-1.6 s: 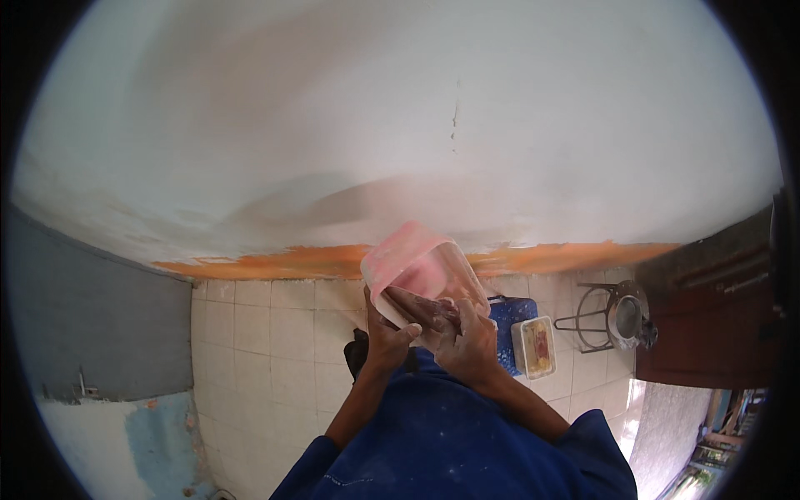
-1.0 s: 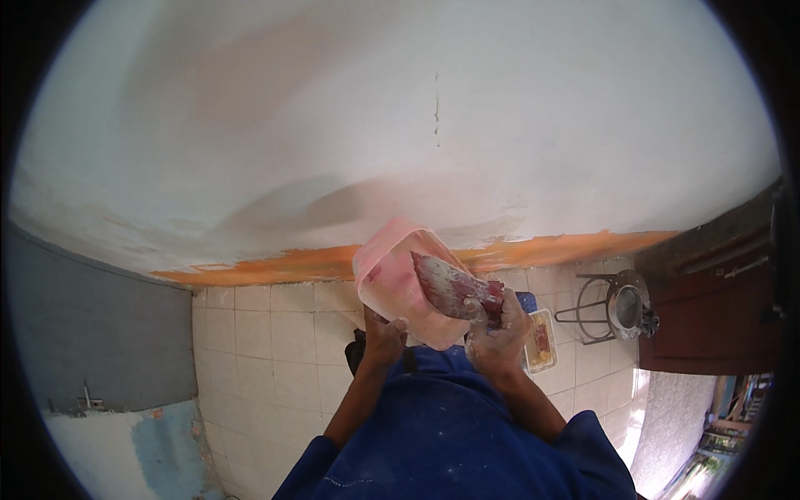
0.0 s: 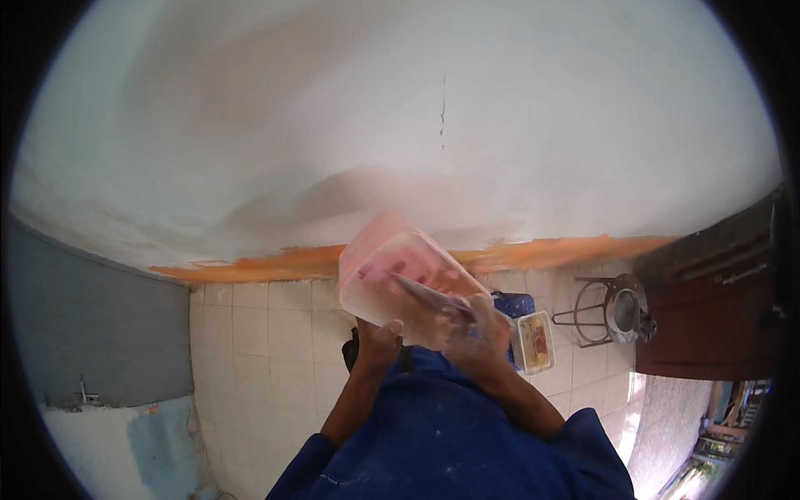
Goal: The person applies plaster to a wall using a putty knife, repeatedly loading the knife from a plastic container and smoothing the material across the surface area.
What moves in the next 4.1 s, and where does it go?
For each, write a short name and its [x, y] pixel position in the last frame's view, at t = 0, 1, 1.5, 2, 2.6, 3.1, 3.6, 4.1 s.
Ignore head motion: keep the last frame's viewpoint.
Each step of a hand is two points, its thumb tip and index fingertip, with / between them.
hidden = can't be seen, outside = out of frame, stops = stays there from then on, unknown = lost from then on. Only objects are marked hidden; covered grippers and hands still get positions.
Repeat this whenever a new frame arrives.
red plaster-covered putty knife: [432, 297] [424, 300] [430, 299] [466, 295] [429, 319] [435, 327] [480, 287] [446, 309]
left hand: [405, 323]/[381, 277] [415, 322]/[374, 265] [412, 324]/[374, 266] [408, 326]/[386, 276] [422, 347]/[397, 302] [419, 330]/[395, 284] [406, 313]/[380, 275] [397, 322]/[379, 288]
right hand: [455, 307]/[458, 306] [452, 316]/[453, 307] [443, 316]/[450, 301] [480, 316]/[489, 312] [449, 335]/[453, 331] [447, 344]/[460, 332] [493, 304]/[496, 291] [458, 336]/[465, 323]

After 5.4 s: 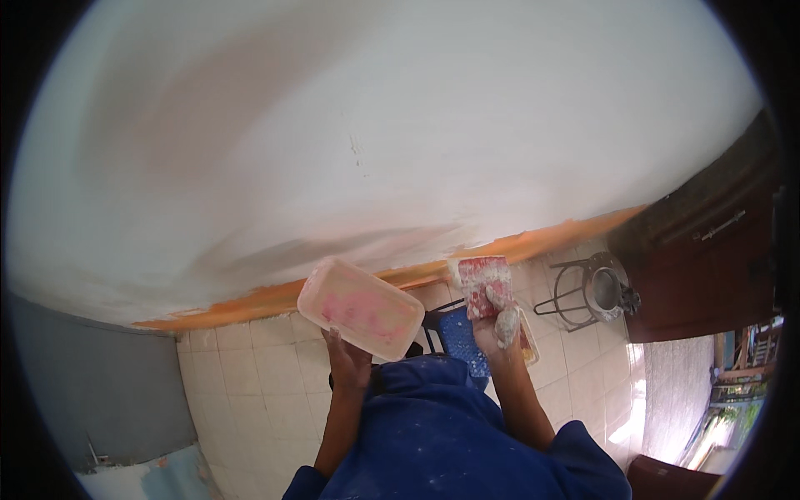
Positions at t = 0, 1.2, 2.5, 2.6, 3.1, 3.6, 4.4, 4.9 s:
pink plastic container: [361, 309] [395, 299] [386, 319] [390, 318] [392, 320] [384, 320] [384, 324] [381, 326]
red plaster-covered putty knife: [484, 284] [422, 176] [497, 245] [503, 222] [502, 264] [507, 225] [527, 220] [494, 240]
left hand: [334, 328]/[335, 306] [372, 315]/[384, 295] [361, 331]/[376, 317] [367, 331]/[380, 315] [369, 330]/[384, 318] [358, 334]/[371, 319] [364, 342]/[374, 325] [356, 339]/[374, 324]
right hand: [492, 291]/[492, 280] [437, 186]/[434, 170] [496, 242]/[496, 231] [499, 221]/[497, 214] [507, 263]/[506, 259] [517, 232]/[520, 223] [537, 226]/[537, 223] [513, 244]/[509, 241]

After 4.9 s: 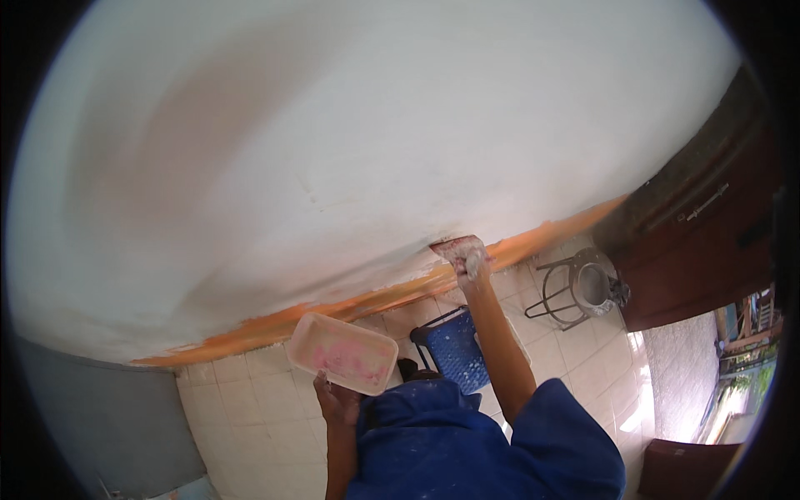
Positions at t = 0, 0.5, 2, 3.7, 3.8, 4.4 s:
pink plastic container: [342, 354] [339, 348] [327, 344] [331, 344] [331, 344] [323, 345]
red plaster-covered putty knife: [459, 250] [464, 265] [450, 232] [450, 270] [450, 270] [436, 267]
left hand: [318, 368]/[336, 352] [318, 366]/[329, 347] [303, 366]/[324, 345] [311, 362]/[319, 341] [312, 364]/[319, 342] [299, 364]/[312, 345]
right hand: [480, 252]/[475, 249] [484, 261]/[476, 259] [465, 228]/[460, 228] [468, 261]/[466, 258] [468, 261]/[465, 258] [453, 264]/[449, 257]

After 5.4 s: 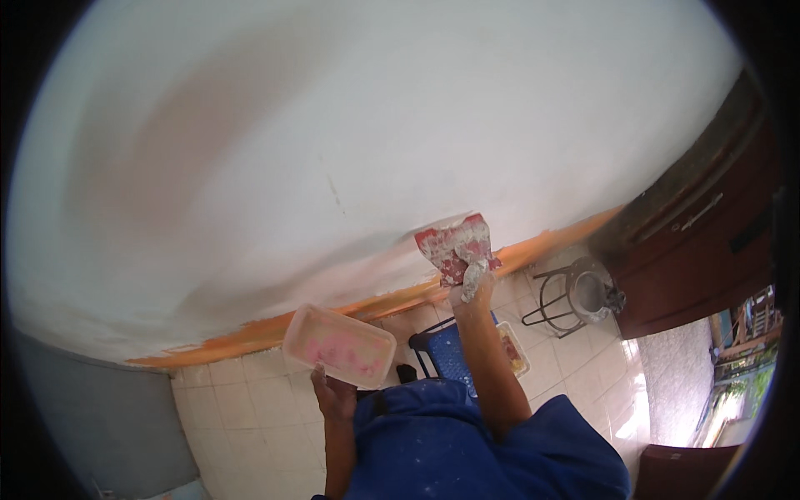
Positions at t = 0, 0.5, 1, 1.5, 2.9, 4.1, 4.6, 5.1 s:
pink plastic container: [340, 346] [340, 348] [344, 350] [338, 354] [310, 368] [294, 371] [307, 368] [316, 372]
red plaster-covered putty knife: [455, 245] [458, 234] [441, 247] [445, 245] [376, 266] [365, 303] [438, 272] [410, 289]
left hand: [315, 365]/[333, 348] [320, 364]/[335, 350] [322, 369]/[343, 354] [326, 375]/[328, 353] [291, 387]/[302, 366] [275, 390]/[286, 367] [280, 395]/[292, 372] [295, 391]/[310, 368]
right hand: [471, 249]/[470, 249] [473, 242]/[475, 236] [455, 256]/[450, 257] [450, 258]/[453, 256] [375, 295]/[381, 274] [381, 315]/[382, 306] [422, 295]/[423, 288] [429, 293]/[427, 281]

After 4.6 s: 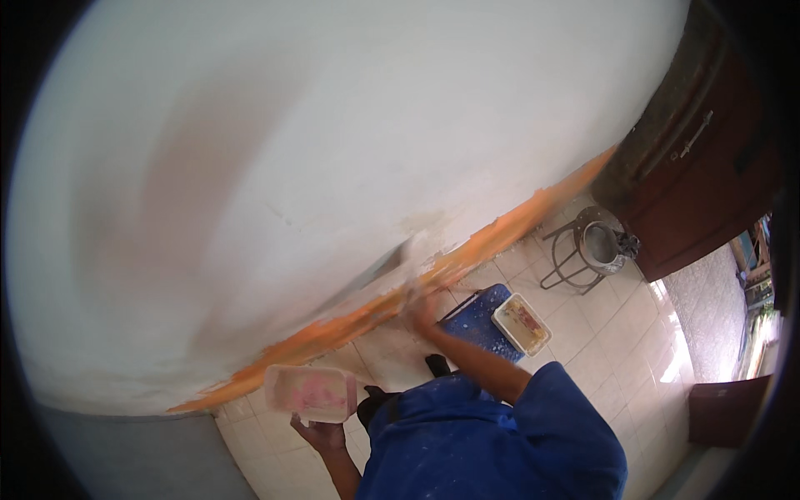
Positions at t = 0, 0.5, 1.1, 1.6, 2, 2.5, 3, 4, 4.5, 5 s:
pink plastic container: [310, 392] [318, 394] [324, 392] [321, 381] [322, 403] [359, 387] [390, 389] [543, 297] [556, 314] [533, 298]
red plaster-covered putty knife: [412, 266] [368, 296] [356, 316] [200, 204] [313, 256] [399, 346] [473, 366] [597, 295] [608, 306] [578, 277]
left hand: [290, 424]/[298, 399] [303, 416]/[313, 392] [309, 416]/[316, 389] [308, 407]/[314, 382] [319, 416]/[319, 398] [339, 398]/[344, 379] [369, 416]/[377, 379] [553, 342]/[526, 310] [571, 349]/[538, 323] [556, 337]/[517, 310]
right hand: [404, 293]/[403, 286] [386, 295]/[383, 283] [370, 323]/[348, 311] [253, 260]/[212, 239] [342, 281]/[332, 269] [419, 343]/[409, 326] [498, 375]/[494, 357] [629, 295]/[627, 290] [632, 306]/[625, 298] [606, 281]/[601, 272]

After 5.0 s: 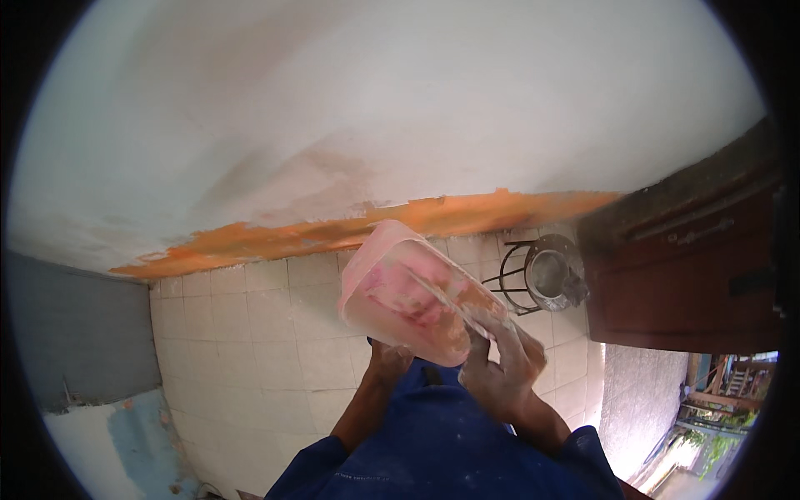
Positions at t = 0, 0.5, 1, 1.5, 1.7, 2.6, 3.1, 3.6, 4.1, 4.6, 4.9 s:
pink plastic container: [415, 291] [430, 265] [428, 268] [439, 263] [447, 264] [417, 262] [415, 269] [406, 275] [371, 293] [392, 305] [397, 303]
red plaster-covered putty knife: [444, 297] [421, 294] [440, 254] [469, 261] [449, 296] [460, 264] [420, 287] [413, 297] [451, 310] [444, 303] [455, 302]
left hand: [407, 342]/[399, 293] [416, 324]/[403, 270] [437, 323]/[408, 251] [436, 320]/[405, 264] [443, 318]/[409, 257] [415, 288]/[391, 242] [407, 302]/[388, 255] [398, 313]/[383, 265] [369, 306]/[346, 291] [387, 309]/[368, 300] [395, 306]/[374, 295]
right hand: [478, 324]/[473, 311] [445, 314]/[438, 296] [450, 280]/[451, 274] [495, 298]/[488, 281] [487, 314]/[477, 300] [476, 278]/[475, 267] [443, 296]/[442, 285] [432, 304]/[434, 300] [458, 312]/[460, 311] [453, 305]/[457, 303] [465, 300]/[470, 301]

